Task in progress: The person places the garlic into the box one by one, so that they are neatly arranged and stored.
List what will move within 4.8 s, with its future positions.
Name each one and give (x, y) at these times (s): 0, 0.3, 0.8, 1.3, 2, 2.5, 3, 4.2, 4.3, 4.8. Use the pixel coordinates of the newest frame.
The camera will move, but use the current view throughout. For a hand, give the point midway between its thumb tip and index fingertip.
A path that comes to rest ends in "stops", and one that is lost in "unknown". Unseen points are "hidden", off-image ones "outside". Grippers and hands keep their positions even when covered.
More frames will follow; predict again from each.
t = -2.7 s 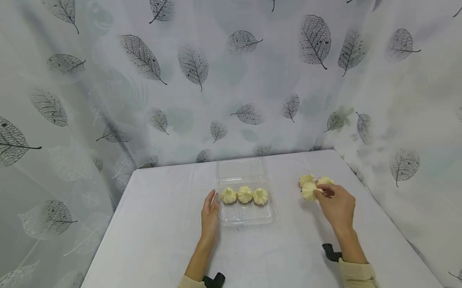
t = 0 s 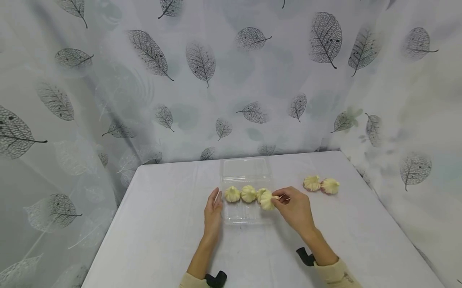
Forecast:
garlic bulb: (268, 201) (265, 205) (265, 209) (266, 209) stops
right hand: (275, 198) (272, 202) (271, 205) (272, 205) (288, 193) (311, 184) (326, 182) (340, 182) (340, 182) (343, 179)

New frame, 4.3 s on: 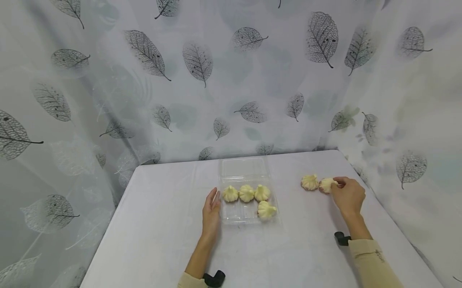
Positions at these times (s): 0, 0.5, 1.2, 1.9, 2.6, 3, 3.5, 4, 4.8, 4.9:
garlic bulb: (327, 185) (329, 181) (320, 177) (310, 177) (298, 180) (288, 183) (276, 187) (266, 190) (255, 196) (254, 197)
right hand: (337, 181) (340, 178) (333, 174) (322, 175) (310, 179) (299, 181) (287, 185) (277, 188) (263, 194) (261, 196)

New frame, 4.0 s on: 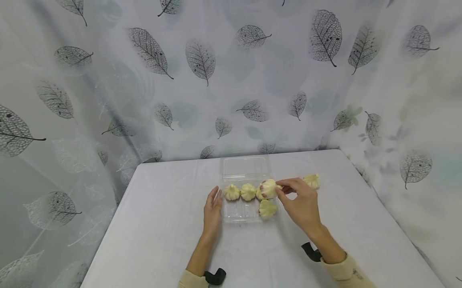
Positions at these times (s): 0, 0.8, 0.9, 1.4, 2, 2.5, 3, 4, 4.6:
garlic bulb: (269, 189) (257, 195) (256, 196) (251, 203) (249, 208) stops
right hand: (279, 187) (265, 193) (263, 195) (258, 202) (255, 206) (255, 209) (256, 207) (288, 183) (303, 176)

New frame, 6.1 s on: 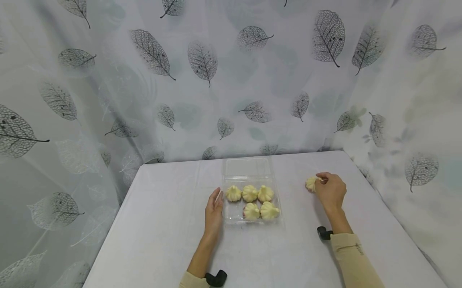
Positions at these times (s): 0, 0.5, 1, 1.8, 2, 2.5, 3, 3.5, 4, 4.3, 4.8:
garlic bulb: (313, 184) (311, 179) (308, 176) (292, 180) (290, 180) (280, 182) (274, 184) (262, 188) (255, 191) (249, 193) (241, 197)
right hand: (321, 177) (320, 174) (316, 171) (301, 174) (299, 174) (289, 177) (281, 179) (268, 183) (262, 186) (256, 189) (246, 194)

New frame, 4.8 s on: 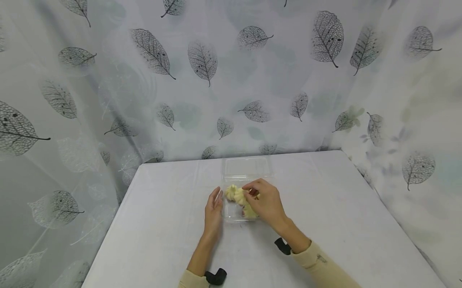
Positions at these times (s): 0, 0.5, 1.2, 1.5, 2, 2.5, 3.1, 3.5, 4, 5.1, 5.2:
garlic bulb: (241, 196) (236, 202) (233, 207) (232, 209) stops
left hand: (221, 193) (222, 193) (222, 194) (221, 193) (221, 194) (219, 192) (219, 181) (220, 178) stops
right hand: (246, 192) (240, 198) (236, 202) (235, 204) (241, 202) (262, 188) (280, 172) (275, 174) stops

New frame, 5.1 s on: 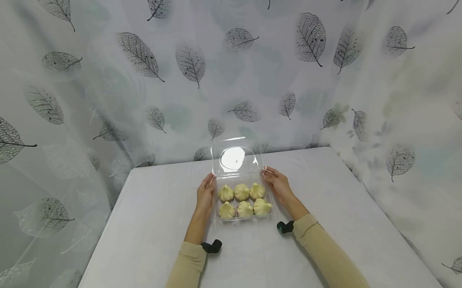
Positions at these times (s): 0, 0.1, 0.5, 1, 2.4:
clear plastic clamshell box: (240, 184) (240, 184) (241, 183) (241, 184) (243, 197)

